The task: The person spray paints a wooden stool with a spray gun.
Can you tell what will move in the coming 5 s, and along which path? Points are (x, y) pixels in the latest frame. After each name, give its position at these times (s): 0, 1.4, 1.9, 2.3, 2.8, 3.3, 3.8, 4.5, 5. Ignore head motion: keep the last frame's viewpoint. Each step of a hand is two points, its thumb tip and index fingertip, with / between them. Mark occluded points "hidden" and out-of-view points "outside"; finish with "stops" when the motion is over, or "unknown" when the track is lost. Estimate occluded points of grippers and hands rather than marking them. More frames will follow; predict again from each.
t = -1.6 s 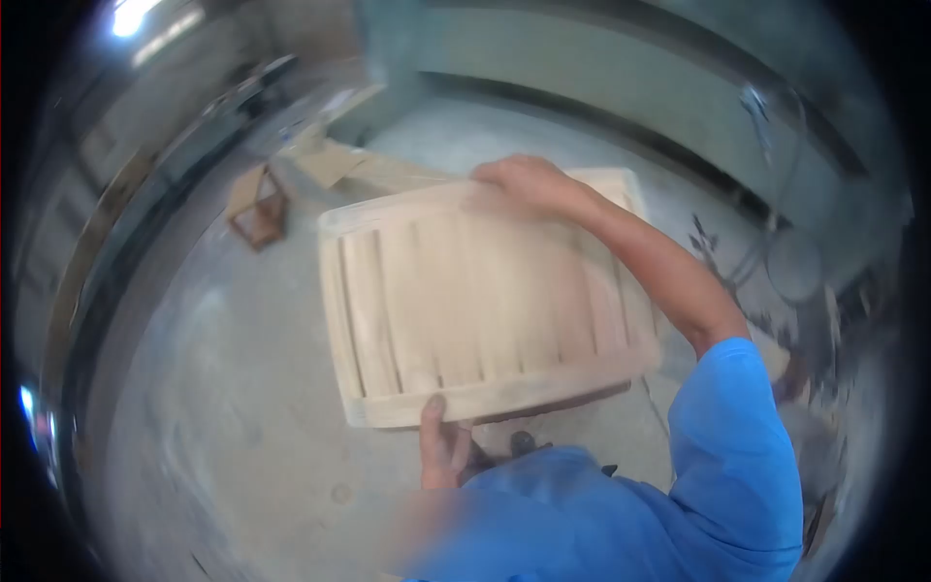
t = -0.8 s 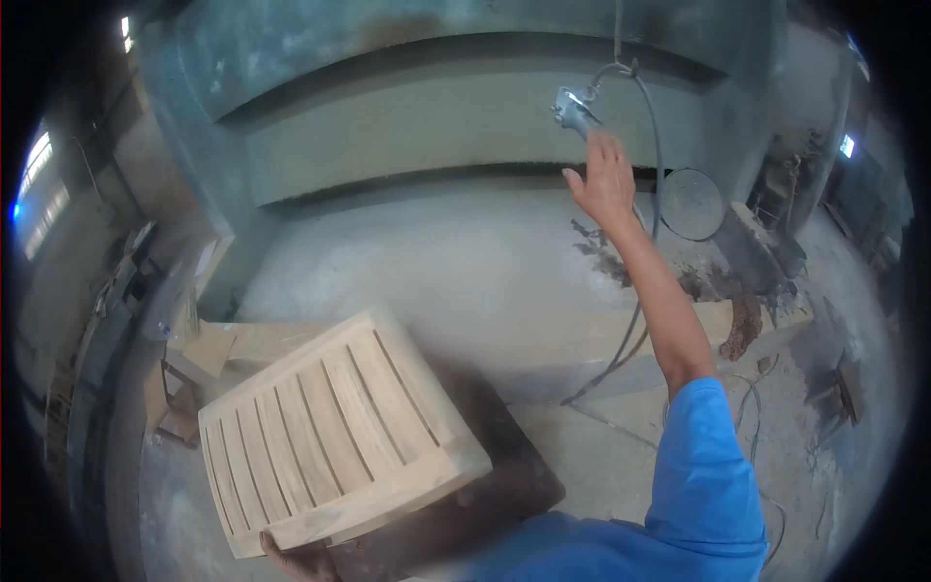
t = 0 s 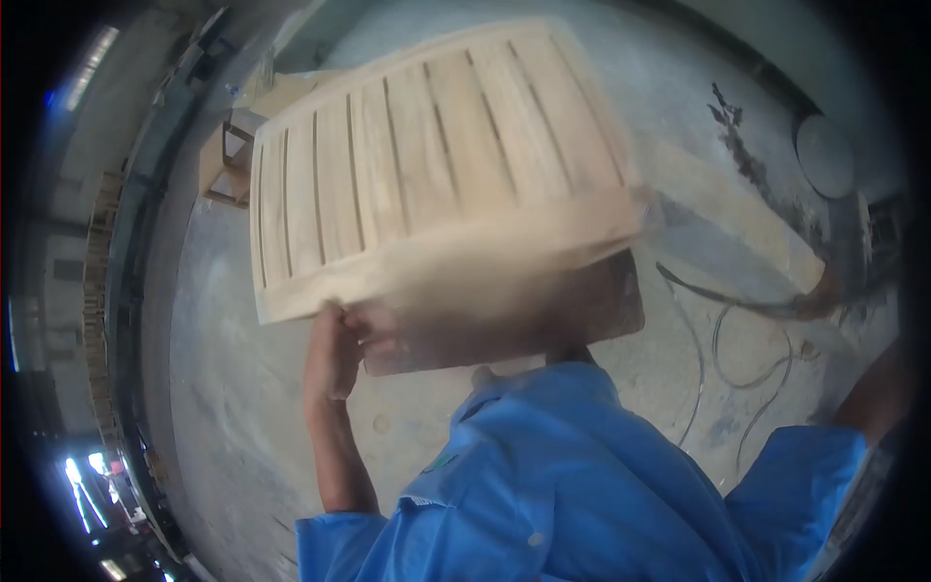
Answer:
slatted wooden stool: (429, 175) (390, 292) (374, 299) (375, 301) (386, 301) (406, 290) (437, 271) (425, 272) (427, 270)
metal spray gun with hose: hidden (427, 293) (442, 292) (455, 296) (476, 355) (435, 375) (561, 382) (544, 364) (560, 370)
left hand: (334, 306)/(364, 299) (290, 272)/(238, 241) (288, 275)/(232, 246) (287, 277)/(228, 249) (291, 282)/(231, 255) (303, 281)/(249, 255) (302, 273)/(251, 240) (296, 274)/(245, 244) (295, 268)/(246, 239)

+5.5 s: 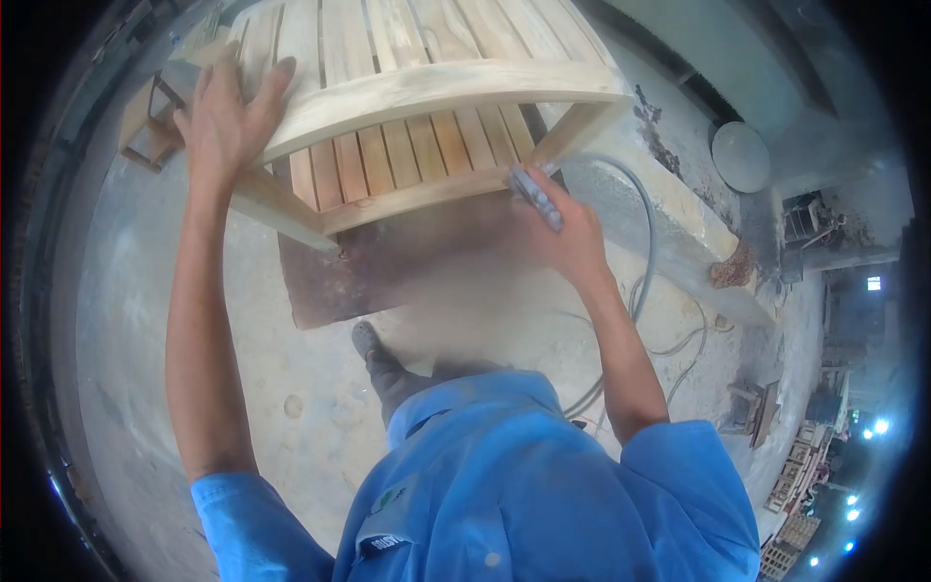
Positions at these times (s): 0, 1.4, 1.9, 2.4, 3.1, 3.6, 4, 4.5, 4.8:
slatted wooden stool: (412, 108) (432, 85) (451, 102) (442, 113) (390, 80) (362, 51) (359, 30) (361, 18) (357, 15)
metal spray gun with hose: (535, 196) (581, 195) (518, 186) (507, 217) (413, 105) (353, 73) (341, 54) (434, 17) outside
left hand: (284, 69)/(232, 46) (322, 59)/(276, 26) (327, 80)/(308, 63) (283, 133)/(247, 94) (227, 58)/(221, 78) (223, 13)/(216, 30) outside/(225, 11) outside outside/(233, 0)
right hand: (517, 207)/(530, 172) (563, 202)/(576, 174) (534, 194)/(501, 196) (507, 222)/(495, 230) (398, 108)/(401, 91) (334, 70)/(350, 55) (321, 55)/(341, 44) (411, 26)/(442, 5) outside

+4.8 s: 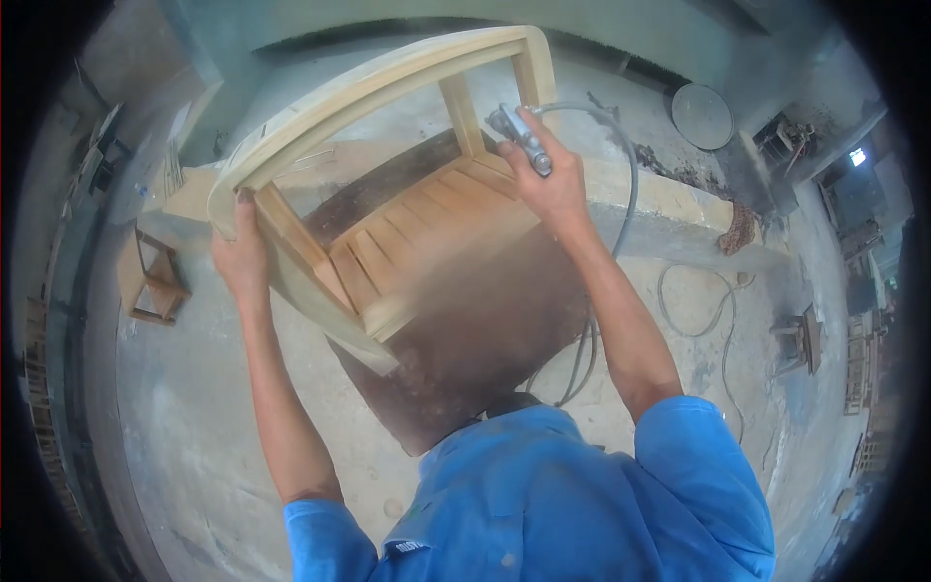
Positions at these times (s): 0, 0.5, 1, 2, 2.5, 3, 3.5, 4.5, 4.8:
slatted wooden stool: (393, 189) (398, 183) (430, 203) (444, 259) (454, 255) (460, 242) (421, 199) (391, 173) (394, 173)
metal spray gun with hose: (521, 138) (543, 169) (562, 198) (623, 336) (625, 324) (608, 365) (652, 332) (586, 381) (568, 367)
left hand: (245, 194)/(237, 194) (247, 210)/(242, 208) (296, 293)/(292, 288) (398, 392)/(361, 369) (422, 401)/(385, 378) (389, 388)/(363, 371) (248, 238)/(230, 233) (238, 193)/(217, 194) (239, 188)/(216, 192)
right hand: (504, 147)/(520, 116) (527, 177)/(539, 148) (549, 207)/(560, 182) (603, 342)/(624, 312) (602, 333)/(630, 295) (588, 371)/(599, 338) (650, 344)/(646, 318) (577, 397)/(570, 361) (561, 378)/(556, 350)

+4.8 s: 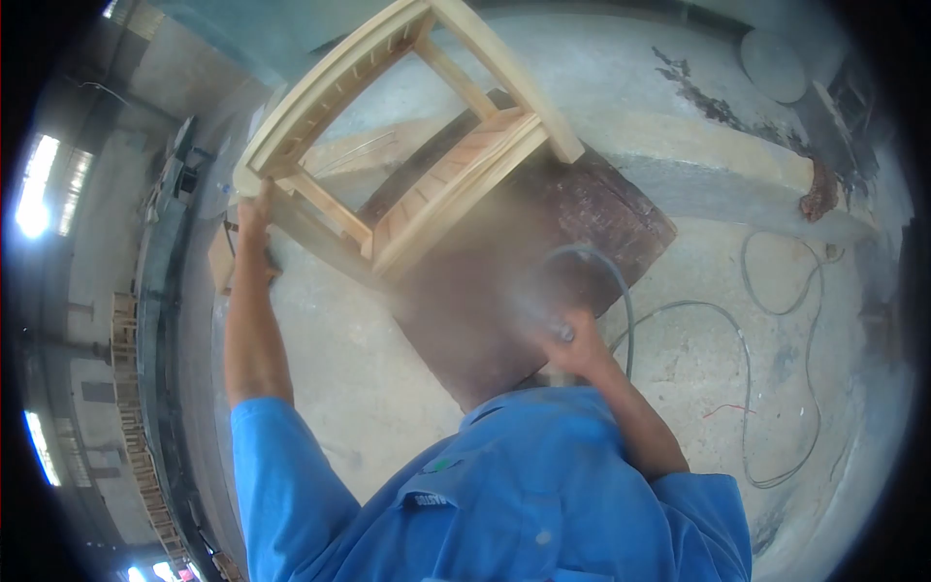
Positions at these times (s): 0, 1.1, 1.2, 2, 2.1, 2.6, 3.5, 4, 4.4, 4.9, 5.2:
slatted wooden stool: (407, 145) (441, 205) (442, 208) (453, 208) (441, 208) (457, 212) (468, 185) (489, 204) (480, 206) (467, 219) (467, 219)
metal spray gun with hose: (545, 319) (530, 352) (500, 345) (641, 257) (637, 275) (565, 339) (716, 357) (745, 413) (793, 332) (664, 456) (641, 433)
dark brown square turntable: (509, 247) (509, 247) (509, 247) (509, 247) (509, 247) (509, 247) (563, 303) (567, 305) (563, 308) (541, 326) (541, 326)
left hand: (271, 178)/(259, 184) (385, 332)/(363, 323) (389, 338)/(353, 322) (393, 338)/(370, 325) (386, 335)/(365, 323) (333, 341)/(309, 332) (483, 358)/(482, 349) (502, 387)/(501, 379) (495, 391)/(496, 382) (405, 397)/(409, 386) (381, 353)/(373, 319)
right hand: (533, 330)/(534, 299) (521, 361)/(521, 330) (511, 360)/(511, 329) (629, 264)/(640, 244) (624, 282)/(631, 262) (550, 357)/(537, 321) (722, 370)/(700, 340) (733, 465)/(735, 390) (792, 368)/(792, 307) (648, 504)/(650, 429) (632, 466)/(629, 406)

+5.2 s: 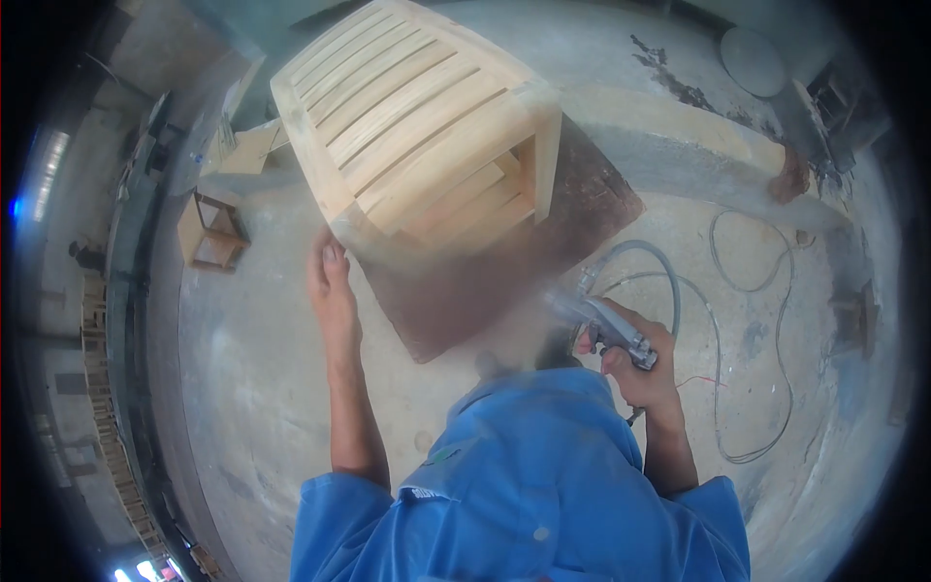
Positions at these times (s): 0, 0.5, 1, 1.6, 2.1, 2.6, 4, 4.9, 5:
slatted wooden stool: (422, 138) (422, 145) (413, 146) (355, 67) (338, 64) (341, 52) (359, 45) (328, 82) (325, 84)
metal spray gun with hose: (608, 326) (662, 336) (606, 317) (544, 188) (516, 148) (481, 68) (434, 16) (448, 124) (449, 131)
left hand: (331, 248)/(328, 226) (352, 234)/(350, 226) (303, 184)/(297, 177) (226, 31)/(232, 61) (221, 29)/(224, 56) outside outside unknown
right hand: (602, 360)/(592, 302) (630, 385)/(673, 313) (592, 330)/(606, 300) (522, 214)/(544, 164) (496, 177)/(509, 140) (469, 97)/(467, 47) (414, 39)/(401, 2) unknown

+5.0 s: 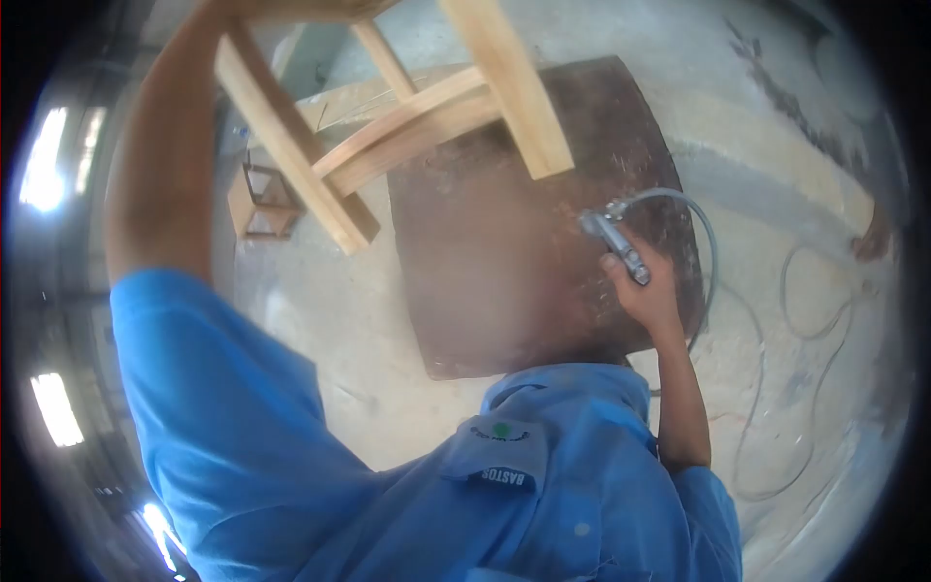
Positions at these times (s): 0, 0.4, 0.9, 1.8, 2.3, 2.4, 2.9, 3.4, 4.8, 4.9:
slatted wooden stool: (363, 92) (361, 96) (357, 123) (349, 84) (343, 82) (341, 80) (337, 84) (336, 94) (414, 228) (404, 268)
metal spray gun with hose: (534, 240) (533, 239) (501, 246) (568, 343) (569, 361) (585, 353) (583, 340) (528, 297) (524, 335) (530, 352)

